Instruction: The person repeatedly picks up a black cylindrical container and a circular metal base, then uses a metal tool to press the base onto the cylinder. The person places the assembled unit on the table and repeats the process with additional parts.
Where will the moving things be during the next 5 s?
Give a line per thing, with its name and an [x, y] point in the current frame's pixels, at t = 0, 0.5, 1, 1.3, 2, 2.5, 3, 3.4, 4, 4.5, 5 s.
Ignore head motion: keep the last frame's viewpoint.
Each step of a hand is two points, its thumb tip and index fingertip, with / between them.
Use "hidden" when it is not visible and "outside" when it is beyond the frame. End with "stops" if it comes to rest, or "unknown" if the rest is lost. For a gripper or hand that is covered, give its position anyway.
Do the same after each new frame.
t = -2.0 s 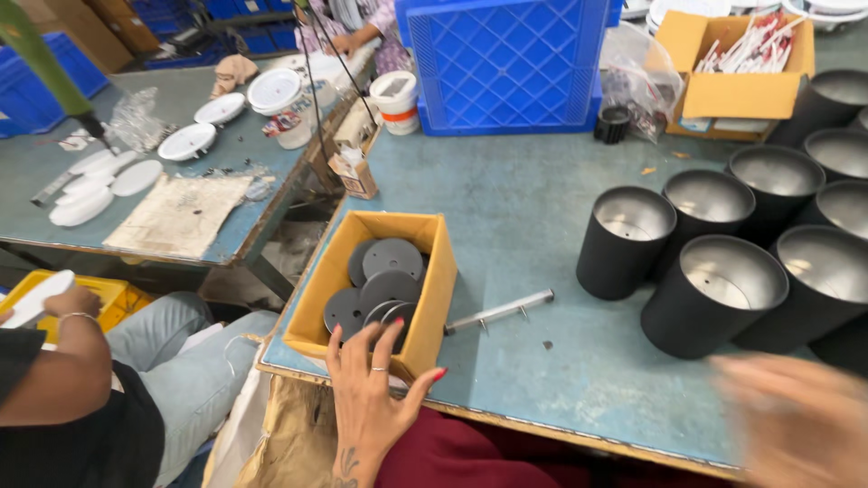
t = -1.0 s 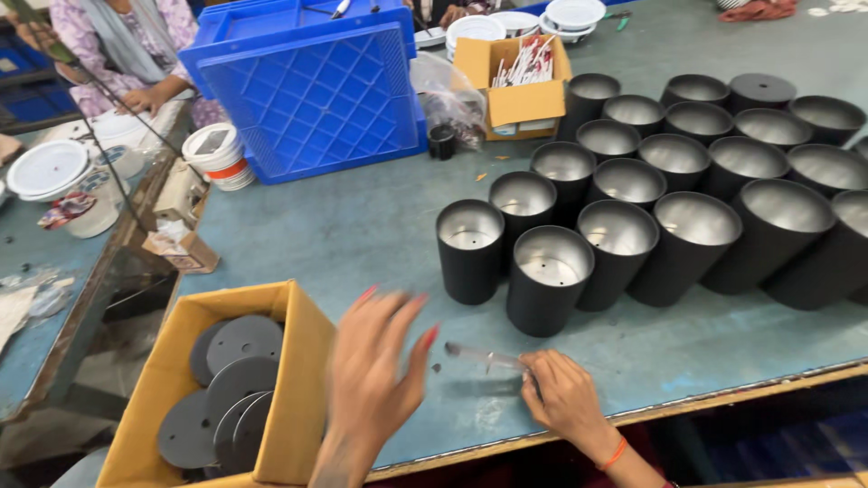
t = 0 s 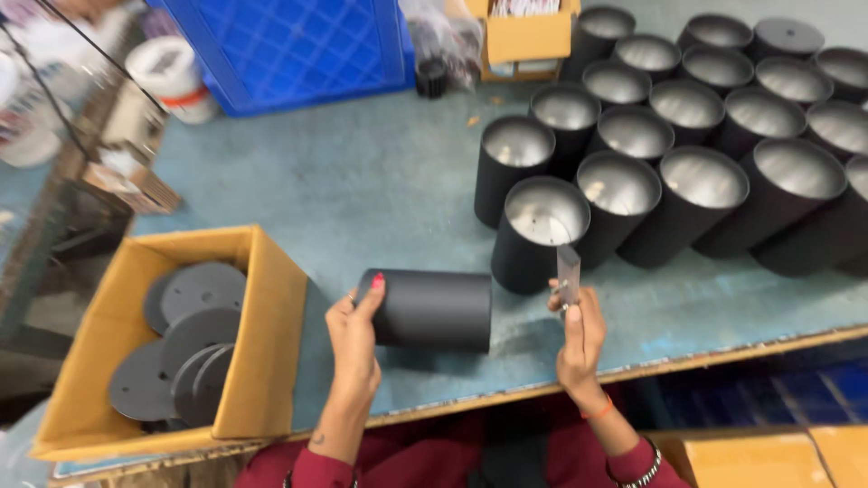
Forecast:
metal bar tool with two pins: [568, 287] [519, 282] [495, 285] [490, 295] [469, 290] [460, 264] [431, 350] [449, 298] [463, 289] [469, 283] [472, 296]
black metal cylinder: [427, 310] [415, 307] [415, 311] [416, 311] [420, 309] [415, 298] [420, 311] [411, 291] [417, 299] stops
dark grey disc with holes: hidden [464, 305] [464, 310] [467, 310] [468, 307] [465, 297] [459, 330] [446, 290] [463, 299] [459, 294] [466, 298]
left hand: [379, 283]/[388, 280] [351, 285]/[366, 286] [352, 283]/[368, 290] [357, 277]/[372, 287] [362, 272]/[380, 292] [349, 275]/[372, 287] [359, 259]/[379, 286] [339, 266]/[364, 283] [343, 268]/[367, 289] stops
right hand: [575, 307]/[553, 286] [512, 311]/[507, 291] [490, 317]/[490, 289] [489, 326]/[490, 297] [477, 321]/[474, 270] [464, 278]/[466, 240] [442, 353]/[419, 326] [468, 313]/[462, 270] [469, 323]/[448, 258] [470, 304]/[465, 251] [481, 314]/[479, 272]

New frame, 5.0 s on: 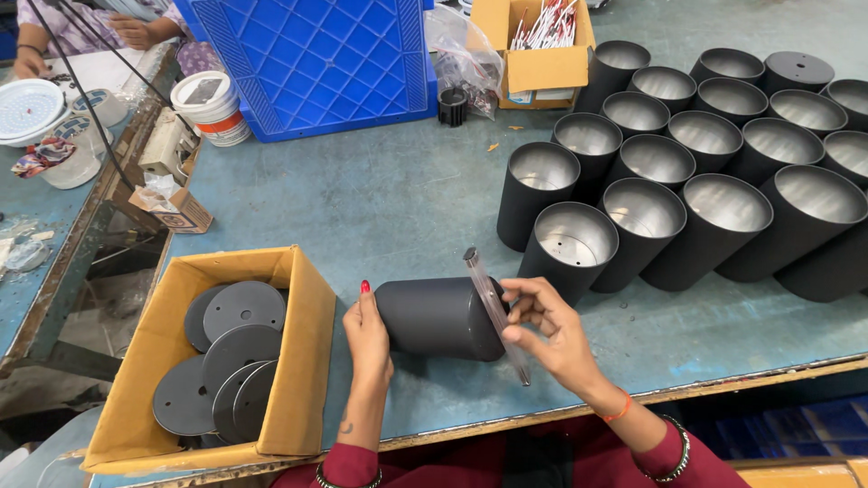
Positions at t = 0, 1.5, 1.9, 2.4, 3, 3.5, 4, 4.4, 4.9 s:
metal bar tool with two pins: [496, 316] [509, 345] [517, 320] [517, 341] [510, 344] [510, 344] [510, 344] [510, 344] [499, 337]
black metal cylinder: [437, 320] [378, 200] [343, 193] [427, 229] [433, 225] stops
dark grey disc with holes: [488, 319] [499, 340] [504, 331] [506, 347] stops
left hand: [364, 288]/[389, 309] [410, 221]/[396, 183] [360, 201]/[343, 192] [432, 243]/[424, 219] [495, 325]/[506, 307] [444, 298]/[436, 295] [430, 319]/[427, 318] [458, 297]/[457, 295] [448, 264]/[445, 224]
right hand: [505, 334]/[504, 293] [517, 356]/[498, 332] [513, 361]/[498, 341] [518, 363]/[501, 334] outside/[387, 482] outside [568, 475]/[568, 475] [613, 376]/[614, 375] [483, 351]/[506, 303]

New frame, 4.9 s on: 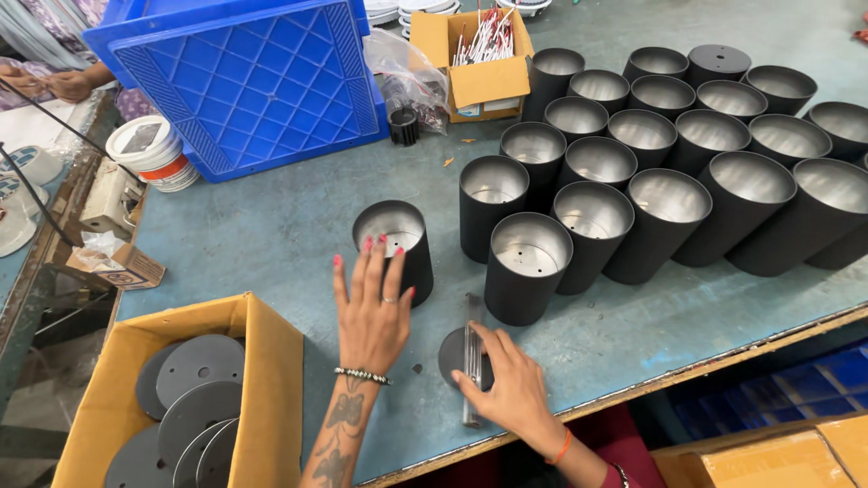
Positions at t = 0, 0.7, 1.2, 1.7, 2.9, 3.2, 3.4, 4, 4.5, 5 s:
metal bar tool with two pins: [472, 358] [479, 351] [483, 347] [521, 321] [517, 313] [518, 314] [535, 317] [553, 315] [507, 348] [482, 361]
black metal cylinder: [526, 267] [532, 265] [419, 264] [399, 339] [302, 260] stops
black metal cylinder: [491, 205] [491, 205] [491, 205] [491, 205] [491, 205] [491, 205] [491, 205] [436, 344] [412, 362] [416, 364]
dark grey disc with holes: hidden hidden hidden hidden hidden hidden hidden [498, 345] [466, 357] [471, 359]
left hand: [410, 292]/[400, 253] [539, 301]/[530, 266] [390, 277]/[378, 275] [322, 332]/[334, 325] [325, 247]/[318, 244] [362, 211]/[344, 184] [497, 216]/[486, 187] [373, 314]/[385, 316] [343, 343]/[356, 340] [344, 348]/[358, 344]
right hand: [457, 376]/[474, 323] [493, 361]/[493, 327] [490, 369]/[491, 342] [519, 343]/[508, 314] [524, 336]/[523, 318] [526, 337]/[525, 318] [537, 335]/[534, 318] [553, 332]/[547, 313] [502, 370]/[498, 350] [474, 382]/[479, 341]

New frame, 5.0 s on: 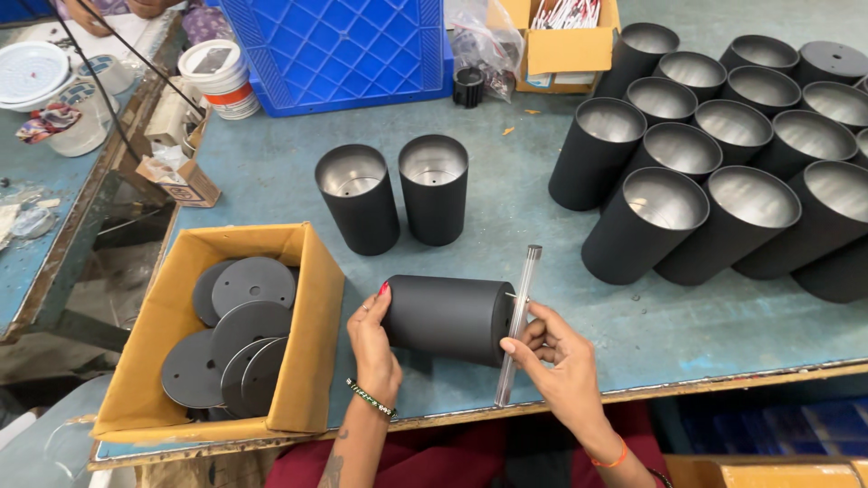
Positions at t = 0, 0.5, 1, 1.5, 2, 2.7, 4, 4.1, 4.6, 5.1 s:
metal bar tool with two pins: [517, 325] [517, 328] [513, 325] [487, 367] [482, 326] [513, 325] [504, 298] [506, 297] [519, 281] [528, 305]
black metal cylinder: [448, 319] [445, 320] [448, 321] [441, 332] [438, 322] [441, 312] [391, 228] stops
black metal cylinder: [643, 225] [643, 225] [643, 225] [643, 225] [643, 225] [643, 225] [643, 225] [643, 225] [642, 227] [540, 236]
dark grey disc with holes: [503, 324] [502, 323] [507, 324] [488, 353] [485, 333] [503, 317] [506, 308] [511, 307] [518, 302] [518, 302]
left hand: [383, 290]/[397, 290] [382, 291]/[395, 292] [383, 290]/[401, 302] [379, 276]/[390, 300] [370, 279]/[384, 306] [372, 284]/[393, 299] [431, 228]/[416, 224] [429, 222]/[415, 217] [645, 263]/[658, 221] [536, 233]/[516, 238]
right hand: [507, 343]/[517, 306] [508, 341]/[528, 289] [509, 324]/[518, 286] [480, 399]/[462, 382] [501, 352]/[487, 317] [523, 339]/[505, 335] [516, 331]/[513, 297] [520, 331]/[517, 294] [534, 335]/[537, 298] [532, 321]/[536, 296]

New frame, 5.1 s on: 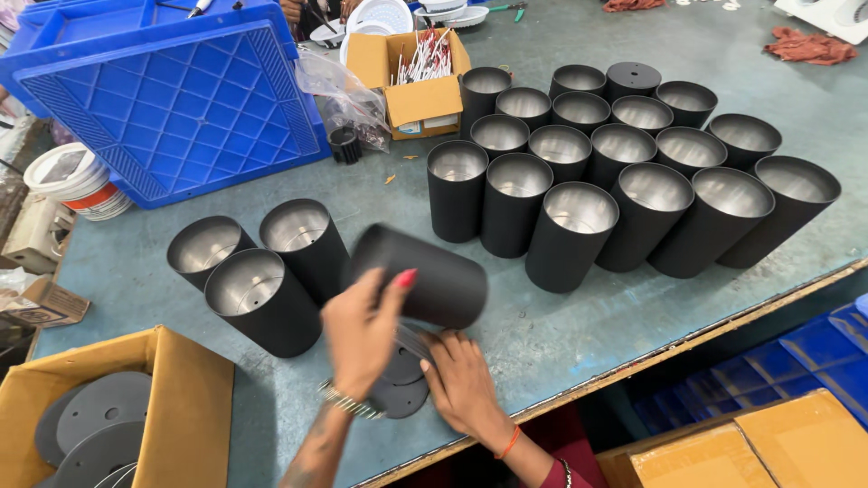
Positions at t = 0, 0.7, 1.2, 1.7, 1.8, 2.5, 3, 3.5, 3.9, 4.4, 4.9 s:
metal bar tool with two pins: [420, 347] [451, 330] [419, 373] [387, 377] [385, 377] [379, 355] [360, 379] [348, 340] [343, 358] [357, 389] [359, 389]
black metal cylinder: [418, 277] [356, 384] [355, 385] [355, 386] [354, 387] [351, 379] [351, 389] [344, 374] [357, 382] [358, 383] [356, 373]
dark grey disc with holes: hidden [408, 377] [408, 378] [400, 385] [399, 385] [396, 374] [383, 391] [385, 364] [390, 382] [378, 388] [391, 369]
left hand: [401, 279]/[387, 287] [279, 378]/[298, 368] [280, 371]/[300, 363] [282, 368]/[303, 368] [282, 369]/[303, 368] [271, 366]/[303, 375] [272, 362]/[296, 386] [271, 374]/[296, 384] [282, 360]/[304, 379] [283, 350]/[312, 365] [284, 354]/[310, 369]
right hand: [426, 362]/[427, 336] [448, 360]/[450, 334] [416, 409]/[414, 373] [400, 418]/[395, 367] [395, 416]/[392, 363] [380, 370]/[382, 320] [356, 387]/[355, 335] [349, 349]/[346, 309] [340, 395]/[336, 353] [392, 455]/[348, 449] [396, 386]/[356, 372]

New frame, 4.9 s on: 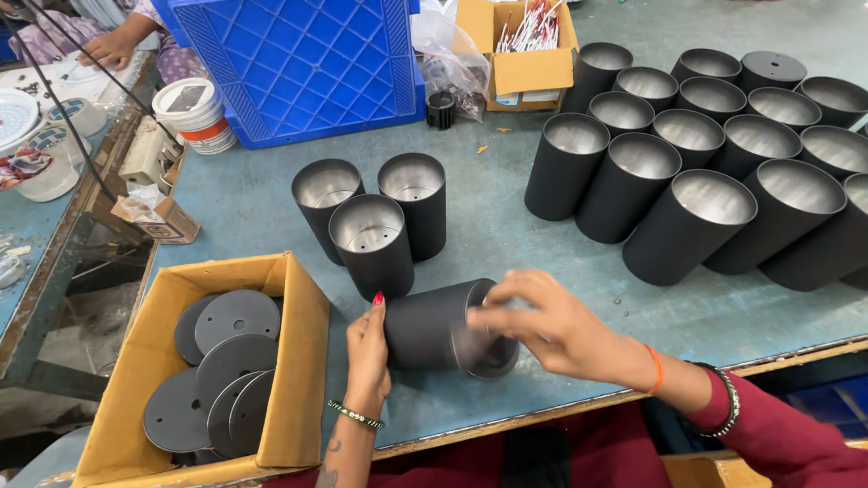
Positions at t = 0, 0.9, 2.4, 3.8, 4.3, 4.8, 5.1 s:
metal bar tool with two pins: [477, 336] [508, 290] [567, 320] [607, 317] [606, 305] [522, 344] [521, 339]
black metal cylinder: [442, 328] [444, 316] [439, 265] [450, 190] stops
black metal cylinder: [566, 165] [566, 165] [566, 165] [562, 200] [448, 339] stops
dark grey disc with holes: [486, 328] [498, 297] [489, 295] stops
left hand: [379, 299]/[400, 316] [372, 307]/[393, 315] [460, 306]/[461, 289] [559, 221]/[543, 215] [379, 317]/[390, 315] stops
right hand: [511, 340]/[481, 319] [518, 301]/[505, 288] [569, 332]/[533, 310] [624, 329]/[612, 295] [612, 317]/[612, 293] [525, 335]/[519, 312] [521, 330]/[520, 308]

